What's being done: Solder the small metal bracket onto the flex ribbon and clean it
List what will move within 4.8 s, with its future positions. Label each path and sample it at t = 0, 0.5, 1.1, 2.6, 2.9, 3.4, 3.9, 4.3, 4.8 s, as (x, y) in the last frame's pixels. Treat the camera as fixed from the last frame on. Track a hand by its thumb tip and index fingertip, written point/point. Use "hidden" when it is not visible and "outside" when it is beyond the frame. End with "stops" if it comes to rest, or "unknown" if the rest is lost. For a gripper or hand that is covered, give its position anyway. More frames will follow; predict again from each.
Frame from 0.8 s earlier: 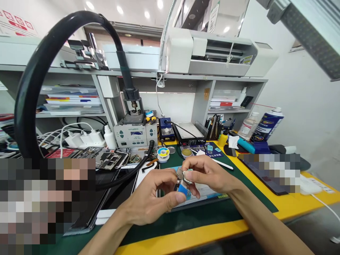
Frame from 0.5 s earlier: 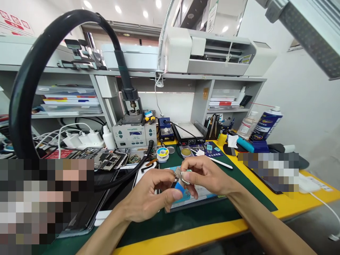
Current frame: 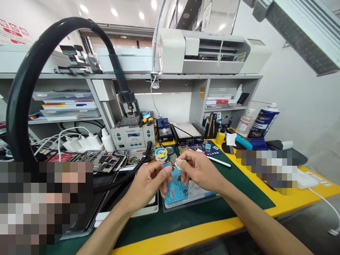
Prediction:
small metal bracket with blue tab: (173, 161) (174, 162) (176, 173) (164, 177) (165, 174) (170, 168) (172, 168) stops
small white and green cleaning wipe: (178, 164) (187, 156) (184, 177) (176, 176) (177, 173) (180, 169) (182, 168) (180, 171) (183, 174)
left hand: (173, 168)/(171, 181) (168, 166)/(172, 175) (168, 174)/(171, 184) (165, 160)/(161, 178) (166, 158)/(162, 179) (169, 175)/(168, 172) (169, 176)/(171, 173) (169, 171)/(166, 182) (170, 175)/(173, 169)
right hand: (176, 160)/(180, 167) (185, 149)/(186, 155) (181, 170)/(172, 170) (173, 183)/(168, 174) (172, 180)/(170, 174) (178, 174)/(174, 169) (179, 174)/(175, 168) (179, 167)/(178, 171) (179, 165)/(183, 172)

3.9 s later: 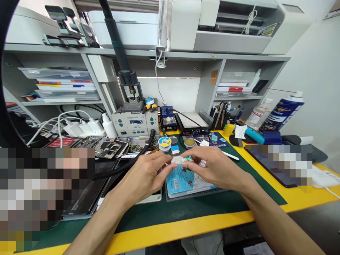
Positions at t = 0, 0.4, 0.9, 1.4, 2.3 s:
small metal bracket with blue tab: (177, 159) (178, 158) (180, 159) (181, 160) (169, 152)
small white and green cleaning wipe: (189, 159) (186, 162) (190, 166) (190, 167) (197, 141)
left hand: (174, 167)/(176, 164) (174, 162)/(170, 172) (175, 166)/(178, 160) (174, 168)/(181, 159) (171, 155)/(168, 160)
right hand: (185, 165)/(180, 159) (186, 158)/(183, 163) (186, 156)/(190, 163) (187, 157)/(191, 164) (196, 133)/(194, 136)

